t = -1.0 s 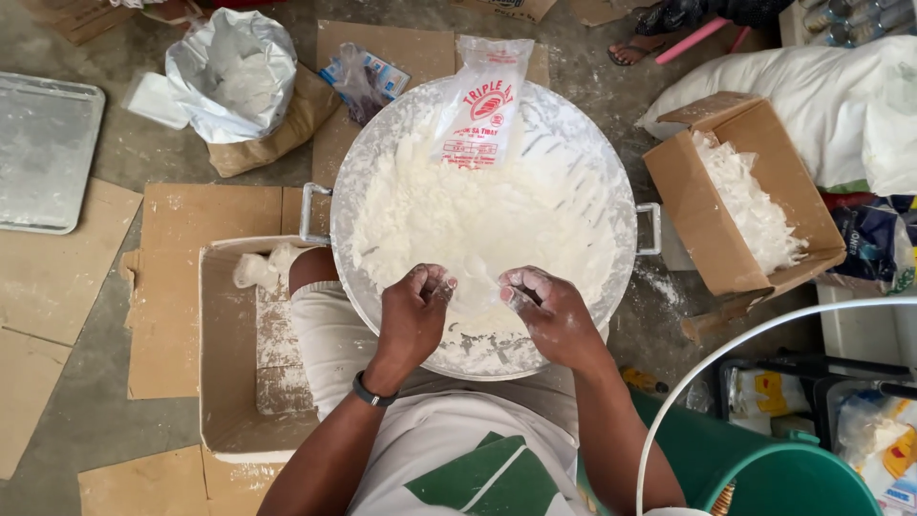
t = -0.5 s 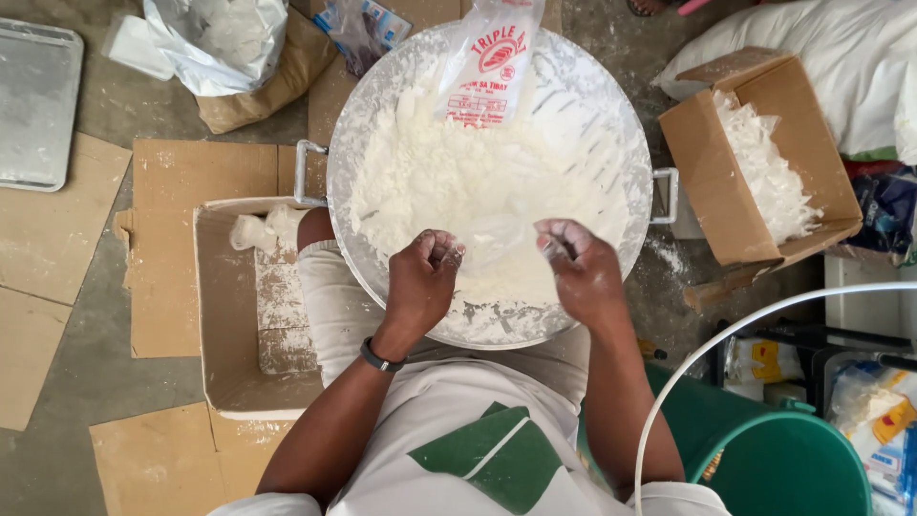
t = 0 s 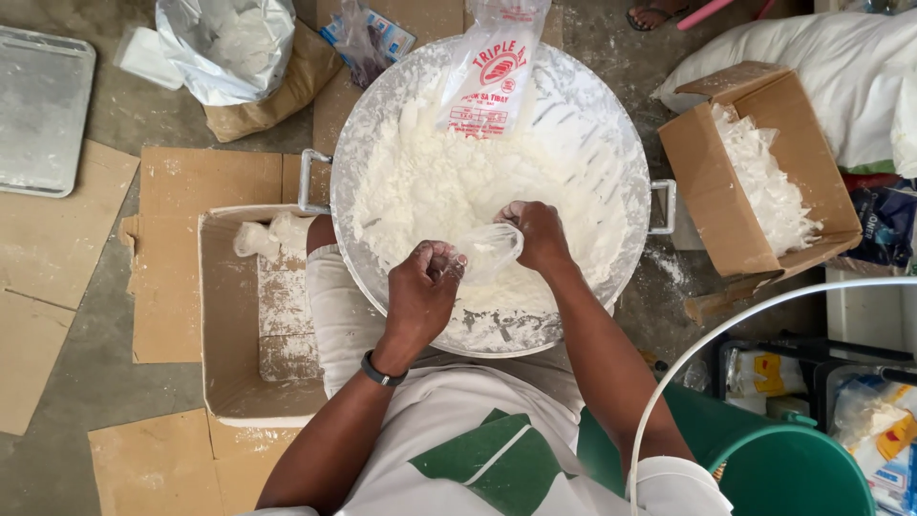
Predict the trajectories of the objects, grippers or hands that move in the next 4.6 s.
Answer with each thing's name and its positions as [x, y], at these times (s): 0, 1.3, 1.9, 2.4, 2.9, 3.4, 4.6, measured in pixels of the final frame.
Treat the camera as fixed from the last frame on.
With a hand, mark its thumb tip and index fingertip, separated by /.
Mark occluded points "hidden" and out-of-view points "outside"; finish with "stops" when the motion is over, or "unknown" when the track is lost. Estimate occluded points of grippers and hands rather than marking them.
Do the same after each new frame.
small clear plastic bag: [484, 252] [492, 256] [490, 251] [493, 254] [488, 249] [493, 259] [487, 273]
small metal spoon: [507, 226] [535, 275] [526, 224] [564, 265] [536, 229] [571, 242] [516, 272]
left hand: [457, 260]/[456, 260] [460, 257]/[459, 269] [461, 267]/[457, 276] [465, 262]/[457, 272] [493, 287]/[479, 268] [486, 295]/[484, 296] [475, 257]/[469, 263]
right hand: [497, 222]/[496, 225] [543, 284]/[535, 280] [536, 236]/[532, 234] [551, 253]/[549, 248] [548, 237]/[544, 234] [557, 239]/[551, 235] [508, 277]/[504, 255]

